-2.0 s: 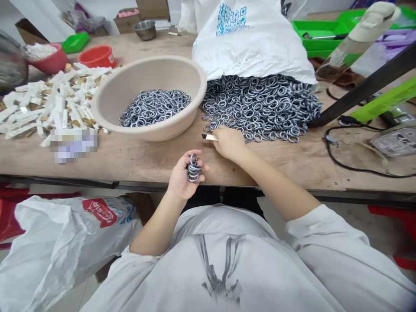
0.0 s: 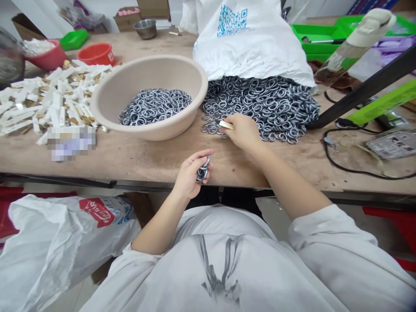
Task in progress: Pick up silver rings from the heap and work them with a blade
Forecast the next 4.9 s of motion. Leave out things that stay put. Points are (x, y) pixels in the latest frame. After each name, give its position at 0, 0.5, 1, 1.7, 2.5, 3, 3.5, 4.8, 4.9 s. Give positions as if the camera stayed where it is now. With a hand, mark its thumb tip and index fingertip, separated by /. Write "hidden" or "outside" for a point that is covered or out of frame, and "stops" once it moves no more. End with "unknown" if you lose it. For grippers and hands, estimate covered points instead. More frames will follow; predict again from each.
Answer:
small blade with cream handle: (226, 125) (243, 162) (232, 170) (218, 159) (212, 138) (235, 151) (225, 167) (224, 151) (224, 160)
bunch of silver rings: (202, 171) (221, 182) (219, 178) (210, 174) hidden hidden hidden hidden hidden
bunch of silver rings: hidden hidden hidden hidden hidden (221, 156) (218, 162) (212, 162) (213, 161)
left hand: (211, 156)/(212, 155) (235, 165)/(227, 173) (230, 159)/(222, 170) (220, 160)/(215, 169) (168, 99)/(155, 97) (222, 155)/(220, 165) (220, 153)/(216, 170) (212, 150)/(216, 157) (215, 151)/(216, 161)
right hand: (220, 132)/(221, 131) (228, 170)/(225, 160) (227, 170)/(233, 175) (223, 153)/(235, 165) (214, 141)/(211, 140) (228, 151)/(228, 160) (220, 168)/(227, 173) (212, 151)/(215, 158) (214, 159)/(218, 162)

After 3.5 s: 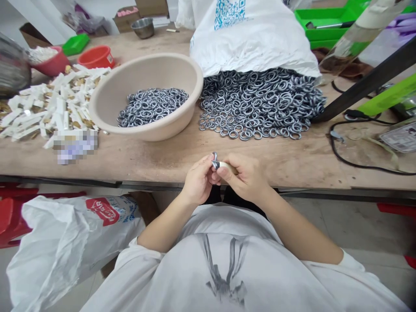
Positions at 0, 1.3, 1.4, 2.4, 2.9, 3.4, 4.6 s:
small blade with cream handle: (221, 166) (221, 149) (221, 158) (219, 168) (223, 130) (226, 155) (226, 132)
bunch of silver rings: (214, 160) (209, 161) (210, 160) (213, 167) (210, 169) (214, 170) (212, 177)
left hand: (216, 152)/(213, 169) (209, 148)/(213, 156) (212, 150)/(214, 160) (218, 156)/(214, 173) (212, 164)/(215, 160) (218, 154)/(220, 169) (221, 169)/(223, 177)
right hand: (216, 167)/(224, 172) (209, 150)/(213, 157) (210, 157)/(216, 161) (219, 164)/(228, 175) (224, 132)/(226, 131) (214, 156)/(217, 160) (221, 138)/(227, 137)

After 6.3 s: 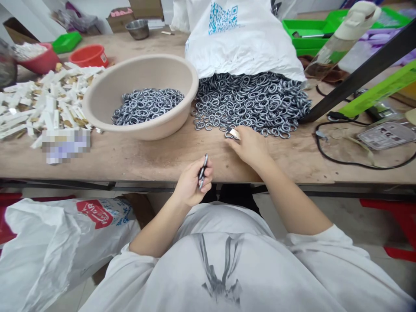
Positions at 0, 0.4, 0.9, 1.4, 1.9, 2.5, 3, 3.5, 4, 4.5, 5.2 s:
small blade with cream handle: (233, 133) (236, 134) (234, 158) (221, 170) (226, 138) (228, 149) (231, 151) (216, 166) (197, 122) (222, 132) (245, 133)
bunch of silver rings: (203, 172) (201, 169) (212, 176) (212, 175) (158, 92) hidden hidden hidden hidden hidden hidden
bunch of silver rings: hidden hidden hidden hidden hidden (216, 147) (216, 162) (211, 161) (203, 161) hidden hidden
left hand: (210, 158)/(211, 165) (201, 152)/(206, 159) (223, 161)/(218, 170) (216, 160)/(214, 171) (161, 90)/(161, 107) (216, 151)/(218, 150) (218, 155)/(215, 170) (216, 156)/(212, 171) (207, 159)/(208, 159) (200, 145)/(200, 145) (223, 140)/(220, 137)
right hand: (227, 139)/(232, 138) (224, 135)/(225, 141) (220, 161)/(215, 160) (218, 173)/(232, 182) (224, 142)/(225, 139) (216, 149)/(216, 160) (217, 151)/(217, 162) (212, 163)/(229, 172) (197, 124)/(195, 116) (219, 137)/(217, 130) (245, 134)/(238, 121)

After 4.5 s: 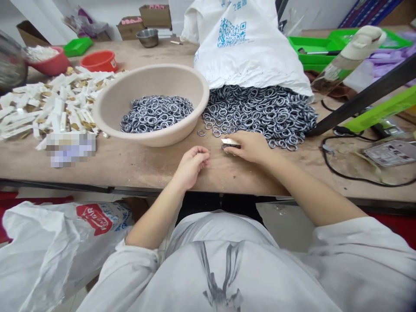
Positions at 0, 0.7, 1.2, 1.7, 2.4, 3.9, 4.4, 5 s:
small blade with cream handle: (229, 141) (252, 143) (255, 167) (242, 176) (231, 188) (227, 181) (239, 159) (249, 170)
bunch of silver rings: hidden hidden (224, 162) (229, 175) (226, 182) (221, 183) (217, 182) (227, 185)
left hand: (208, 154)/(208, 154) (230, 150)/(227, 146) (235, 163)/(230, 167) (234, 176)/(229, 184) (229, 177)/(224, 187) (226, 168)/(219, 186) (225, 173)/(223, 177) (233, 168)/(234, 184)
right hand: (226, 146)/(224, 138) (252, 144)/(245, 131) (243, 163)/(237, 161) (227, 181)/(231, 178) (226, 192)/(238, 199) (225, 186)/(230, 192) (235, 162)/(240, 160) (237, 169)/(232, 171)

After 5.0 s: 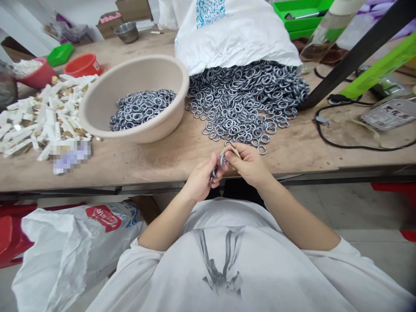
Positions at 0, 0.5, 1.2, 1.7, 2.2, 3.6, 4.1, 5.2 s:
small blade with cream handle: (236, 152) (222, 167) (227, 144) (228, 150) (223, 162) (227, 162) (223, 170) (237, 150)
bunch of silver rings: (216, 170) (217, 166) (205, 172) (224, 166) (212, 166) (214, 180) (215, 175) (215, 183)
left hand: (218, 152)/(224, 168) (223, 160)/(216, 170) (213, 164)/(215, 163) (226, 161)/(224, 168) (216, 157)/(212, 170) (221, 158)/(217, 174) (219, 157)/(216, 172) (220, 154)/(227, 175)
right hand: (223, 152)/(221, 156) (219, 173)/(229, 178) (228, 148)/(230, 148) (219, 156)/(223, 162) (220, 162)/(222, 168) (213, 166)/(215, 160) (220, 173)/(226, 183) (227, 152)/(229, 162)

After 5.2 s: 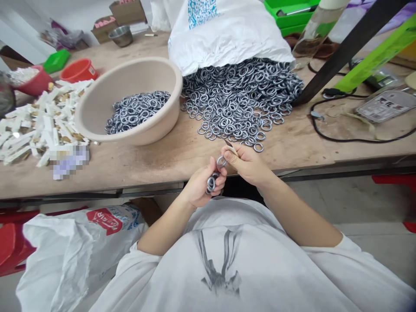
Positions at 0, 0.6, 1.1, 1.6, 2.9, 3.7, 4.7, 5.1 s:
small blade with cream handle: (232, 148) (237, 150) (238, 148) (224, 160) (219, 169) (240, 143) (235, 146) (223, 162)
bunch of silver rings: (212, 182) (196, 164) hidden hidden hidden hidden hidden hidden
silver ring: (222, 162) (224, 149) (223, 147) (216, 159) (217, 162) (213, 169) hidden hidden
left hand: (215, 153)/(223, 173) (197, 135)/(195, 146) (221, 143)/(215, 151) (218, 150)/(211, 173) (214, 152)/(210, 176) (219, 165)/(220, 159) (222, 153)/(219, 166) (221, 153)/(215, 166)
right hand: (222, 151)/(224, 160) (230, 137)/(230, 149) (232, 138)/(228, 151) (223, 161)/(223, 167) (217, 170)/(229, 178) (240, 145)/(242, 146) (226, 146)/(225, 153) (221, 166)/(231, 175)

